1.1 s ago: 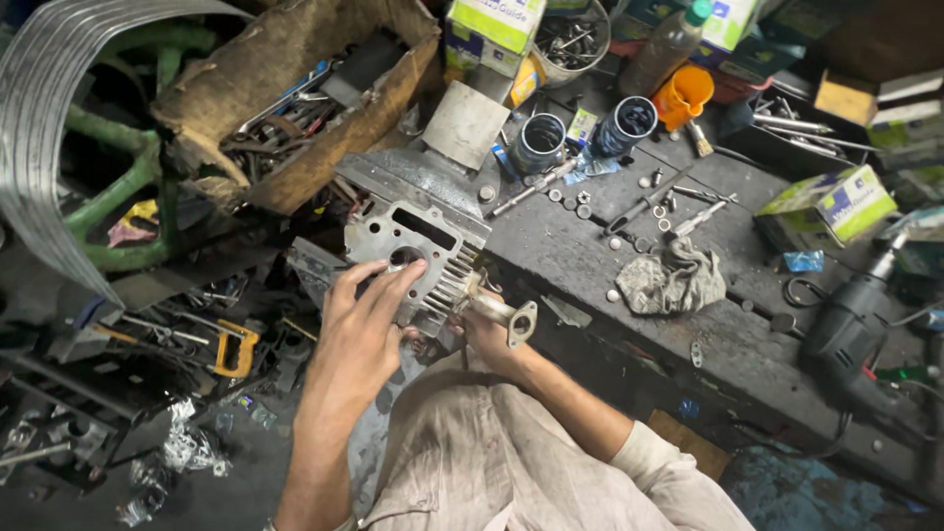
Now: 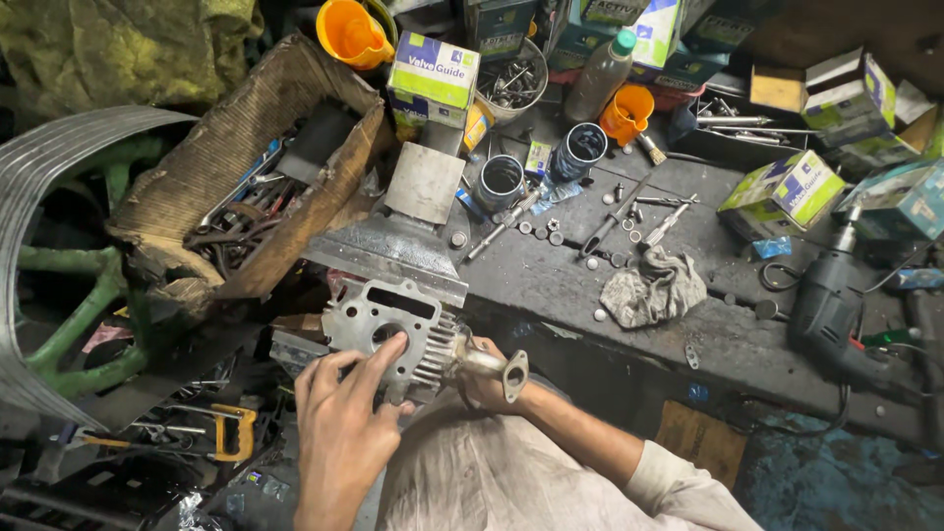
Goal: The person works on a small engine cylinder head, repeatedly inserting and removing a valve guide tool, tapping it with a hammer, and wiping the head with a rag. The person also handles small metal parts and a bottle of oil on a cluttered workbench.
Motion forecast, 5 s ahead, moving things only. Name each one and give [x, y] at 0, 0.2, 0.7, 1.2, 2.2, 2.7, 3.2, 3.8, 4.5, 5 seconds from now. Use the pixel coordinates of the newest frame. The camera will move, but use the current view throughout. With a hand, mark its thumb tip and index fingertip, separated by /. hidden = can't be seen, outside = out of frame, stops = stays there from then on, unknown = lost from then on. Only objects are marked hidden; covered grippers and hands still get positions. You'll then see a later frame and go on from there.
plastic oil bottle with green cap: [599, 80] [599, 80] [599, 80] [599, 80] [599, 80] [599, 80] [562, 149] [504, 224] [598, 161] [686, 141]
left hand: [408, 407]/[401, 338] [401, 405]/[399, 336] [400, 407]/[407, 332] [396, 406]/[402, 342] [400, 408]/[394, 344] [440, 476]/[457, 451] [467, 357]/[458, 332] [468, 346]/[465, 332] [469, 339]/[462, 323] [454, 348]/[449, 329]
right hand: [453, 360]/[446, 359] [449, 362]/[448, 343] [449, 346]/[458, 333] [453, 360]/[454, 337] [457, 365]/[458, 369] [591, 117]/[623, 102] [527, 150]/[566, 125] [480, 242]/[457, 270] [562, 189]/[620, 137] [659, 123]/[737, 101]

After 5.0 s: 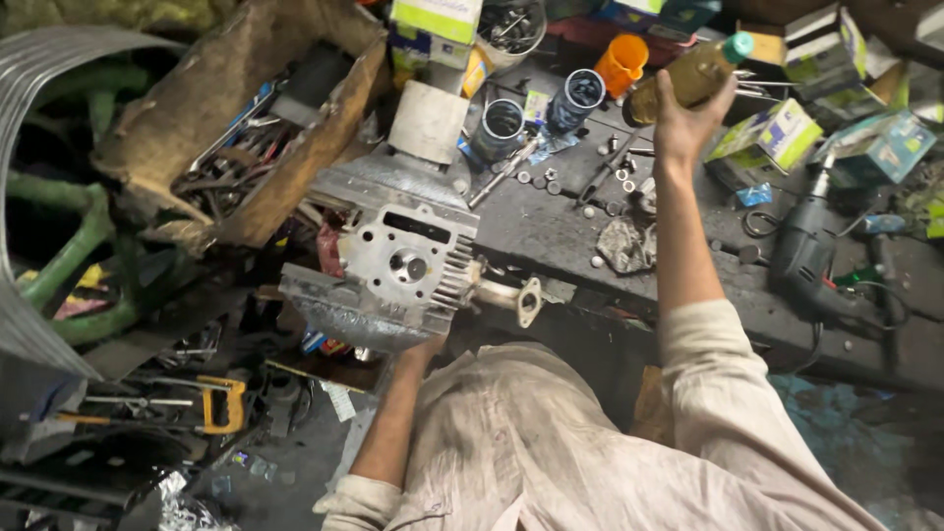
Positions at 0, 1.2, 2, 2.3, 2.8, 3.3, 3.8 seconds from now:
plastic oil bottle with green cap: [683, 80] [719, 105] [708, 101] stops
left hand: [455, 297]/[449, 278] [457, 312]/[447, 286] [465, 321]/[453, 290] [466, 306]/[458, 286] [463, 306]/[462, 299] [461, 302]/[456, 293] [471, 290]/[463, 281]
right hand: [658, 61]/[731, 38] [697, 102]/[800, 67] [565, 203]/[571, 184] [463, 305]/[459, 309] [454, 292]/[441, 272] [454, 289]/[442, 276] [463, 276]/[455, 256]

